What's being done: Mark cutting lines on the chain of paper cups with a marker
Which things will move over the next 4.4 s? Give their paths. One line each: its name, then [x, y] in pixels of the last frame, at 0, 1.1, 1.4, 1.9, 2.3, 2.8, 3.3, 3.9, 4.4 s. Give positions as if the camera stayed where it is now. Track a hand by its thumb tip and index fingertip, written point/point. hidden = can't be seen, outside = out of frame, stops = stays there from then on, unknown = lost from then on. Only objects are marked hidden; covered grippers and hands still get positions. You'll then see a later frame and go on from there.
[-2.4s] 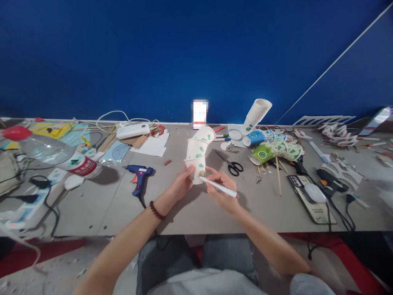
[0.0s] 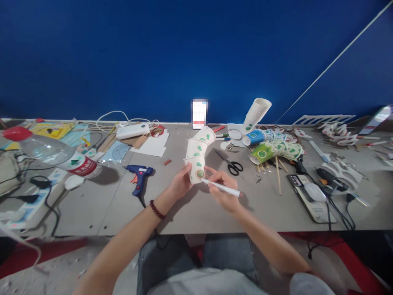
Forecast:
white marker pen: [222, 188] [225, 188] [229, 184] [224, 180] stops
right hand: [206, 183]/[210, 185] [209, 182]/[213, 186] [215, 176]/[218, 180] [211, 175]/[213, 176] [209, 176]/[213, 177] [210, 175]/[213, 177] stops

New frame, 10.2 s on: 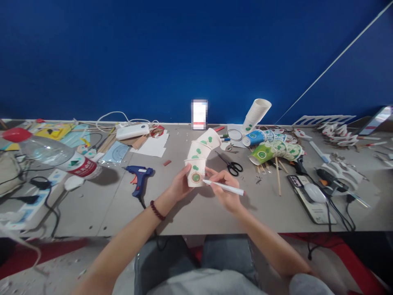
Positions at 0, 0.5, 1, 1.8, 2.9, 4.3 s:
white marker pen: [224, 187] [224, 185] [226, 183] [226, 184] [226, 182] [248, 172]
right hand: [210, 182]/[212, 184] [211, 180]/[213, 183] [214, 176]/[217, 180] [213, 177]/[215, 181] [214, 176]/[215, 178] [241, 165]/[238, 157]

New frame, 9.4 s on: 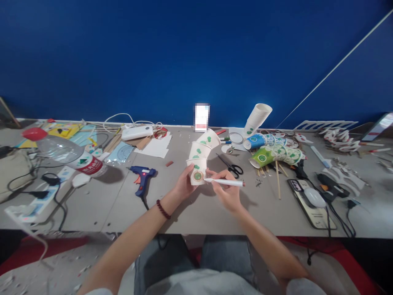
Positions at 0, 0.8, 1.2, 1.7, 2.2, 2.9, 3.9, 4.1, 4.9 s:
chain of white paper cups with green print: [200, 154] [200, 154] [200, 154] [200, 154] [200, 154] [198, 151] [193, 146] stops
white marker pen: [225, 182] [225, 182] [225, 183] [223, 184] [226, 182] [242, 167] [222, 171] [220, 172] [219, 172]
left hand: [195, 162]/[203, 163] [195, 163]/[203, 164] [195, 162]/[203, 164] [195, 162]/[203, 163] [195, 163]/[203, 163] [195, 156]/[200, 157] [193, 155]/[197, 154] [195, 158]/[199, 159] [195, 158]/[199, 159]
right hand: [212, 179]/[215, 182] [213, 179]/[215, 181] [212, 180]/[215, 182] [210, 182]/[212, 184] [213, 179]/[215, 181] [229, 164]/[229, 159] [212, 167]/[212, 166] [210, 169]/[209, 167] [208, 169]/[209, 169]

